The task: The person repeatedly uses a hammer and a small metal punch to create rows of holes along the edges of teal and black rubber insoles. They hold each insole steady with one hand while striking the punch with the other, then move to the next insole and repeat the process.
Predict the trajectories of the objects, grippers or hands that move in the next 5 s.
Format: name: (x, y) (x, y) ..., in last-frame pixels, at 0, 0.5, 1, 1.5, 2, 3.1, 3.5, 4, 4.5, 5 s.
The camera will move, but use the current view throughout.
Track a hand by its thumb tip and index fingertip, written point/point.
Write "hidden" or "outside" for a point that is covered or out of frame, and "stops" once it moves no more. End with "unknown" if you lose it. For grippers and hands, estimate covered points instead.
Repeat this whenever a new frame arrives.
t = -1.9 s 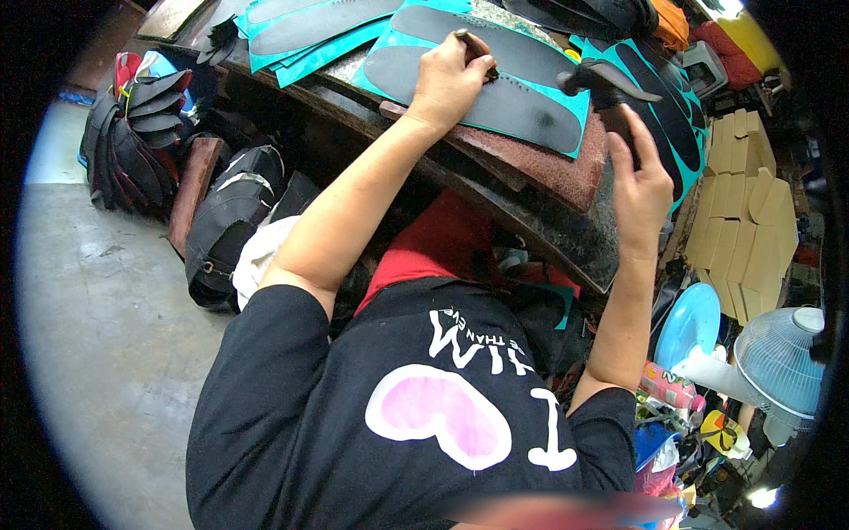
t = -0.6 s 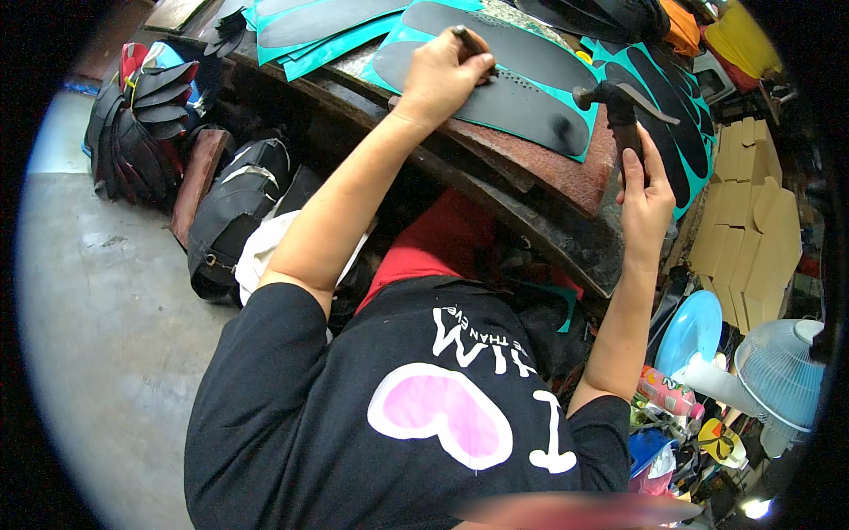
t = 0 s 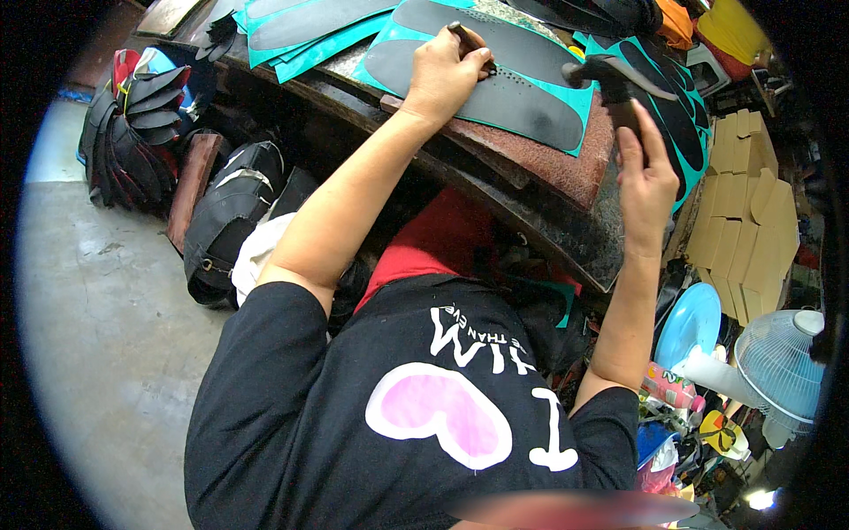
claw hammer with wooden handle: (620, 105) (620, 117) (600, 114) (676, 99) (646, 106) (611, 111) (647, 187) (648, 184) (650, 211) (650, 211)
small metal hole punch: (472, 46) (497, 52) (493, 51) (480, 49) (488, 53) (517, 68) (390, 31) (256, 14) (563, 23) (569, 11)
teal sheet with two black insoles: (483, 72) (480, 70) (481, 71) (483, 71) (483, 71) (476, 68) (490, 70) outside outside outside
left hand: (496, 55)/(488, 49) (506, 62)/(500, 55) (504, 52)/(495, 49) (495, 58)/(487, 49) (500, 59)/(491, 51) (510, 72)/(504, 62) (407, 29)/(398, 26) (277, 2)/(270, 8) (571, 35)/(566, 24) (580, 25)/(574, 17)
right hand: (623, 126)/(636, 99) (622, 132)/(635, 108) (605, 137)/(618, 109) (667, 135)/(684, 99) (644, 136)/(660, 103) (605, 137)/(622, 106) (639, 213)/(653, 192) (633, 213)/(643, 194) (624, 140)/(629, 131) (619, 139)/(622, 136)

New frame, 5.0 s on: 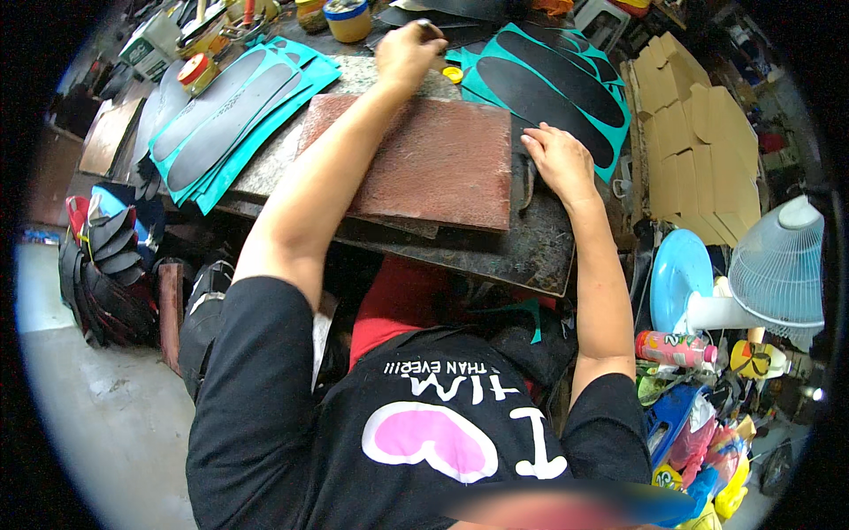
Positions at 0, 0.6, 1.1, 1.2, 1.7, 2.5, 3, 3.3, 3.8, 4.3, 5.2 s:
claw hammer with wooden handle: (536, 172) (536, 172) (536, 172) (536, 172) (536, 172) (536, 172) (561, 178) (576, 182) (503, 86) (501, 96) (482, 114)
small metal hole punch: (431, 34) (328, 81) (232, 124) (261, 129) (298, 166) (290, 153) (288, 121) (354, 92) (385, 90) (371, 93) (406, 93)
teal sheet with two black insoles: (548, 90) (543, 78) (385, 183) (386, 189) (398, 199) (389, 186) (404, 183) stops
left hand: (446, 43)/(439, 38) (343, 82)/(336, 79) (237, 118)/(235, 114) (266, 124)/(264, 119) (308, 161)/(306, 156) (303, 149)/(300, 145) (303, 118)/(299, 114) (366, 91)/(363, 90) (393, 97)/(383, 87) (384, 93)/(376, 92) (405, 100)/(398, 94)
right hand: (526, 138)/(531, 132) (567, 127)/(555, 102) (431, 254)/(405, 232) (440, 209)/(428, 180) (488, 155)/(498, 117) (463, 138)/(462, 117) (517, 137)/(526, 105) (582, 193)/(594, 179) (508, 124)/(517, 78) (498, 115)/(513, 82) (479, 131)/(493, 99)

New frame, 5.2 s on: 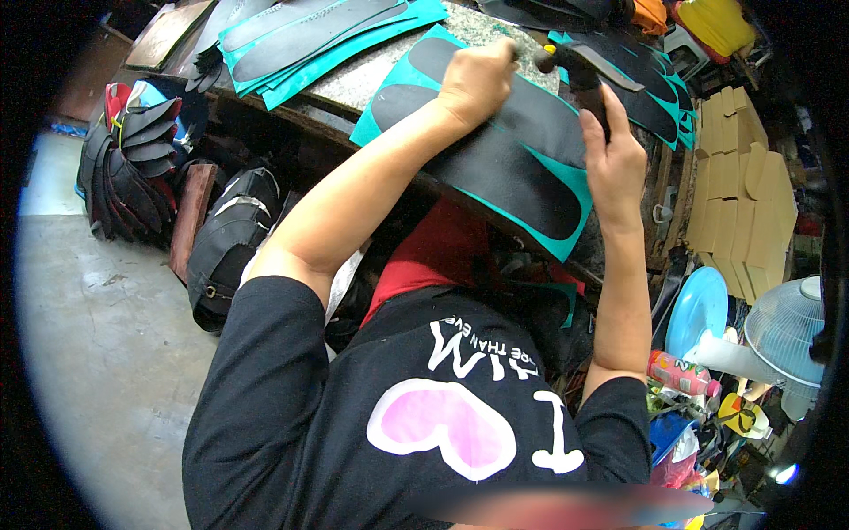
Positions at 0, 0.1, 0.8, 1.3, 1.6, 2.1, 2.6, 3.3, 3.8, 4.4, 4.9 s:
claw hammer with wooden handle: (589, 94) (617, 98) (676, 104) (690, 111) (618, 113) (619, 148) (615, 145) (612, 143) (615, 139) (596, 84) (599, 72)
small metal hole punch: (512, 53) (490, 49) (507, 53) (518, 59) (524, 60) (520, 59) (488, 24) (525, 14) (464, 39) (473, 39) (520, 48)
left hand: (509, 59)/(503, 52) (504, 51)/(500, 49) (519, 63)/(511, 54) (529, 69)/(521, 61) (528, 64)/(521, 56) (528, 58)/(527, 58) (504, 34)/(500, 30) (531, 7)/(526, 4) (479, 40)/(475, 39) (488, 40)/(484, 37) (512, 62)/(507, 47)
right hand: (586, 107)/(602, 84) (612, 114)/(627, 93) (652, 127)/(672, 95) (667, 137)/(689, 112) (610, 134)/(622, 116) (612, 161)/(629, 144) (609, 158)/(622, 143) (607, 157)/(621, 141) (614, 149)/(625, 137) (592, 99)/(604, 79) (596, 97)/(615, 64)

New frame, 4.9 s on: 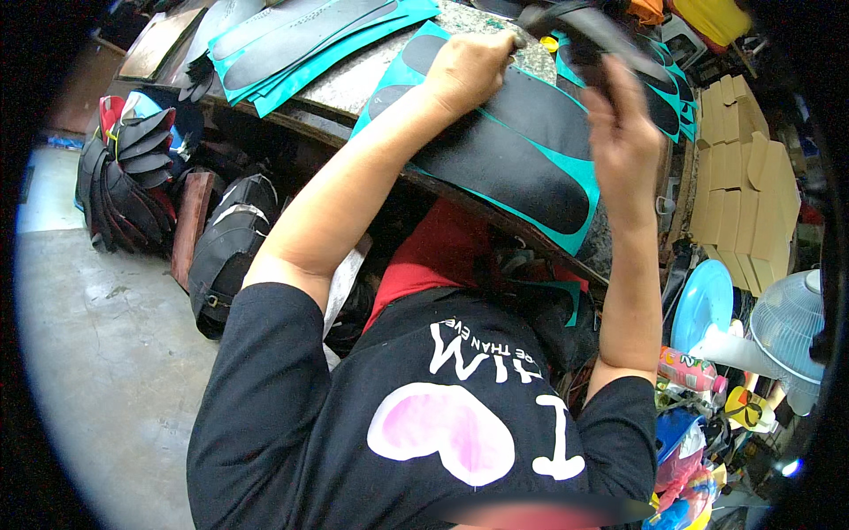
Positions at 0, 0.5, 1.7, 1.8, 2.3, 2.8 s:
claw hammer with wooden handle: (597, 66) (663, 83) (607, 104) (623, 108) (611, 109) (604, 99)
small metal hole punch: (515, 42) (493, 41) (509, 44) (491, 43) (501, 43) (461, 34)
left hand: (507, 58)/(501, 42) (504, 51)/(499, 40) (512, 54)/(507, 46) (507, 46)/(504, 44) (515, 42)/(507, 36) (476, 37)/(471, 35)
right hand: (595, 91)/(613, 56) (636, 107)/(654, 75) (603, 118)/(619, 99) (619, 123)/(635, 104) (604, 128)/(617, 110) (605, 115)/(617, 94)

